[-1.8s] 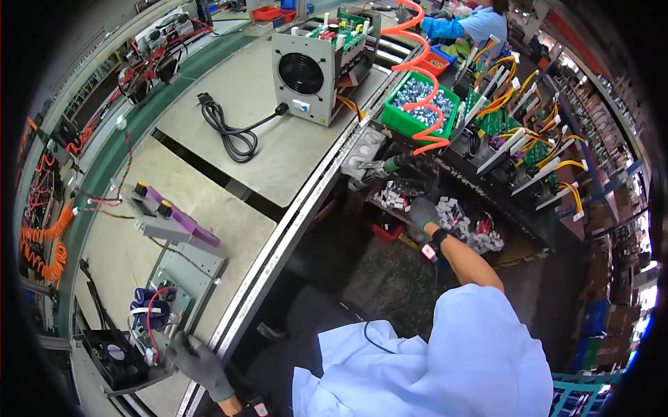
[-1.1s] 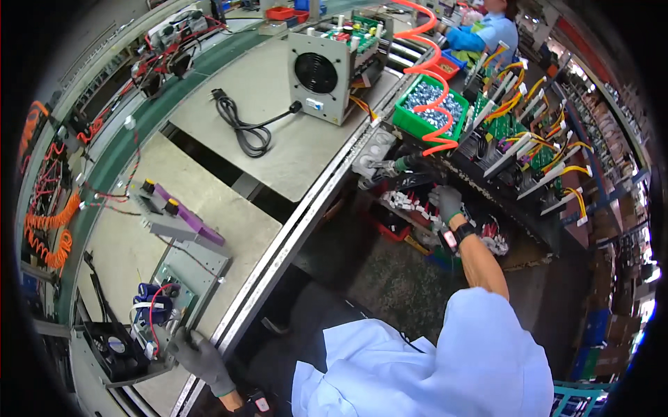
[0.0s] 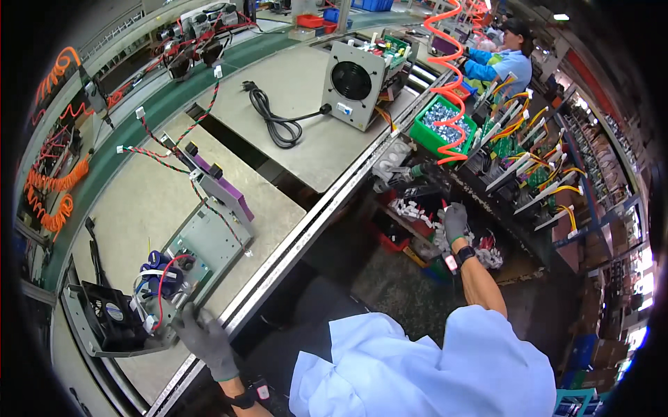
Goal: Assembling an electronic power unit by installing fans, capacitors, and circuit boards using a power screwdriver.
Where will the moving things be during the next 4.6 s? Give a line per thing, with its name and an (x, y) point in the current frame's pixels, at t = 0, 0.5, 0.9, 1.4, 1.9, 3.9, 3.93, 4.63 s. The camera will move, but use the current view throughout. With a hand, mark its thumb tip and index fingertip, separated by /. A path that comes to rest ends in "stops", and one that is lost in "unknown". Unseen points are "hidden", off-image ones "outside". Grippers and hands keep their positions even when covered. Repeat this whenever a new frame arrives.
black sleeved cable with white connectors: (438, 202) (444, 198) (427, 143) (119, 170) (201, 166) stops
left hand: (201, 313)/(189, 305) (202, 314)/(189, 306) (211, 311)/(197, 305) (212, 310)/(200, 303) (215, 312)/(202, 305) (216, 317)/(205, 307) (216, 317)/(205, 307) (223, 315)/(206, 306)
right hand: (444, 214)/(445, 210) (451, 204)/(456, 200) (441, 84)/(428, 82) (153, 238)/(157, 233) (189, 243)/(195, 238) (192, 251)/(196, 251) (190, 252)/(195, 253) (182, 254)/(192, 245)

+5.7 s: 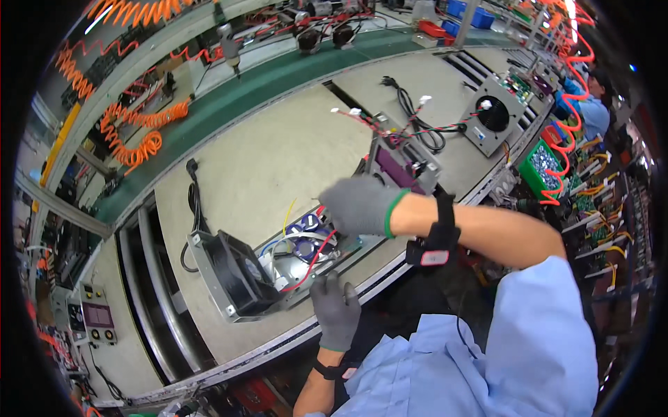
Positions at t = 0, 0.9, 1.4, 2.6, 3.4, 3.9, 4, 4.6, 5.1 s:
green circuit board assembly with heatsinks: hidden (595, 259) (595, 259) (593, 252) (615, 288) (418, 301) (405, 314) (415, 255) (464, 215)
left hand: (347, 287)/(335, 273) (322, 281)/(309, 270) (328, 280)/(310, 266) (329, 286)/(312, 266) (499, 297)/(490, 273) (425, 342)/(399, 301) (419, 356)/(386, 307) (424, 313)/(457, 302) (499, 333)/(506, 344)
right hand: (339, 217)/(342, 212) (470, 263)/(467, 264) (515, 292)/(516, 293) (617, 254)/(606, 258) (627, 264)/(614, 266) (550, 283)/(528, 294) (553, 287)/(528, 314) (510, 296)/(465, 275) (522, 256)/(498, 227)

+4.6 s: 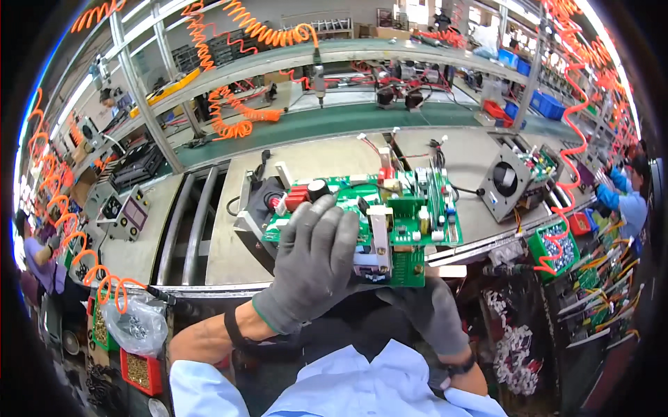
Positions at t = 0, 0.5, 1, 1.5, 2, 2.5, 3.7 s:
green circuit board assembly with heatsinks: (363, 221) (407, 206) (482, 168) (479, 186) (462, 173) (399, 186) (385, 211)
left hand: (354, 265)/(349, 212) (400, 294)/(382, 270) (303, 214)/(295, 202) (298, 236)/(294, 215) (309, 219)/(312, 205) (384, 267)/(334, 226) (274, 245)/(339, 242)
right hand: (436, 290)/(407, 267) (467, 270)/(453, 245) (532, 253)/(518, 231) (526, 275)/(515, 247) (519, 263)/(507, 235) (463, 249)/(451, 223) (436, 268)/(433, 245)

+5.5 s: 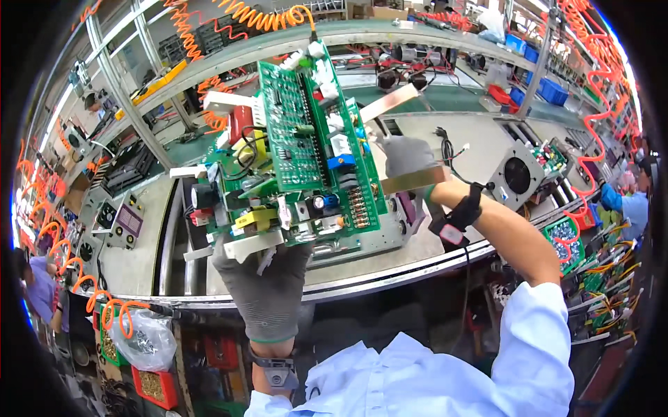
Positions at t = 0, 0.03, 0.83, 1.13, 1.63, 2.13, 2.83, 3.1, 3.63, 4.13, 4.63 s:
green circuit board assembly with heatsinks: (292, 167) (294, 168) (295, 175) (296, 177) (297, 174) (309, 181) (340, 196) (353, 194) (369, 192) (357, 199) (360, 201)
bunch of twisted wires with white plugs: hidden hidden (411, 139) (415, 153) (409, 159) (408, 160) (422, 158) (427, 158) (435, 143) (405, 148) (405, 148)
left hand: (234, 238)/(248, 212) (235, 238)/(252, 213) (253, 222)/(266, 210) (266, 212)/(273, 205) (247, 211)/(269, 206) (274, 211)/(282, 206) (324, 211)/(318, 209) (338, 205)/(329, 211) (360, 208)/(347, 214) (341, 276)/(336, 261) (322, 279)/(322, 280)
right hand: (390, 159)/(387, 148) (395, 157)/(392, 148) (409, 132)/(396, 149) (420, 136)/(408, 152) (422, 136)/(397, 146) (421, 137)/(396, 148) (430, 136)/(413, 147) (434, 137)/(420, 146) (434, 140)/(436, 124) (344, 231)/(323, 169) (350, 229)/(323, 169)

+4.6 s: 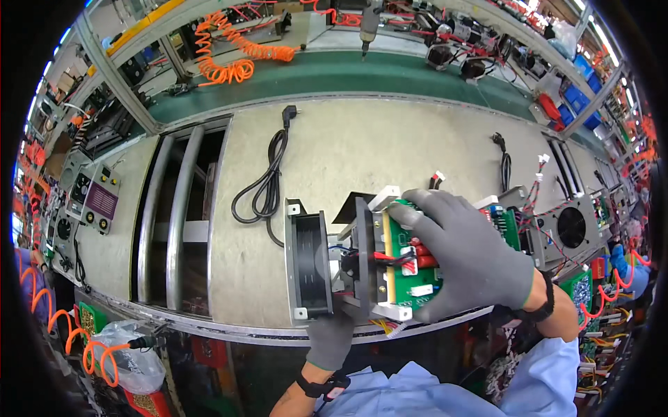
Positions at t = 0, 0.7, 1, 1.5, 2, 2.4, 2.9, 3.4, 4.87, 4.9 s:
green circuit board assembly with heatsinks: (433, 255) (420, 255) (421, 253) (384, 254) stops
pneumatic angle driver with orange hose: (157, 338) (157, 338) (157, 338) (157, 338) (157, 338) (157, 338) (157, 338) (157, 338) outside outside
left hand: (344, 313)/(344, 314) (349, 303)/(344, 312) (337, 295)/(331, 298) (284, 283)/(284, 272) (275, 314)/(246, 286) (269, 312)/(243, 281) (266, 309)/(244, 281) (258, 323)/(257, 320) outside outside
right hand: (417, 303)/(397, 205) (404, 298)/(378, 219) (379, 300)/(372, 232) (504, 354)/(510, 349) (574, 295)/(577, 286) (565, 314)/(565, 310) (571, 300)/(570, 298) (538, 259)/(537, 244) (574, 271)/(580, 256) (578, 275)/(583, 261)

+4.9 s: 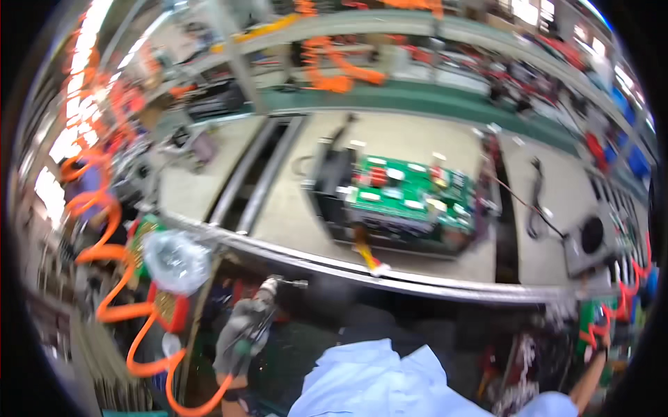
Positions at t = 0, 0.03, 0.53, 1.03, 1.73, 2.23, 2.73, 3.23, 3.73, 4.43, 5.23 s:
pneumatic angle driver with orange hose: (256, 318) (265, 315) (388, 299) (387, 299) (382, 300) (409, 299) (410, 295) (407, 281) (417, 275) (426, 276) (424, 278)
left hand: (250, 318)/(259, 308) (256, 323)/(266, 313) (370, 319)/(371, 304) (388, 321)/(371, 291) (388, 314)/(380, 293) (409, 322)/(402, 301) (414, 319)/(403, 296) (423, 299)/(405, 277) (436, 291)/(418, 272) (436, 287)/(420, 270) (430, 285)/(412, 264)
right hand: (597, 298)/(604, 284) (600, 304)/(608, 292) (593, 331)/(600, 323) (616, 321)/(620, 319) (460, 275)/(462, 265) (457, 275)/(455, 276) (457, 264)/(455, 272) (471, 239)/(501, 225) (474, 234)/(498, 227) (470, 235)/(492, 229) (460, 281)/(464, 275)

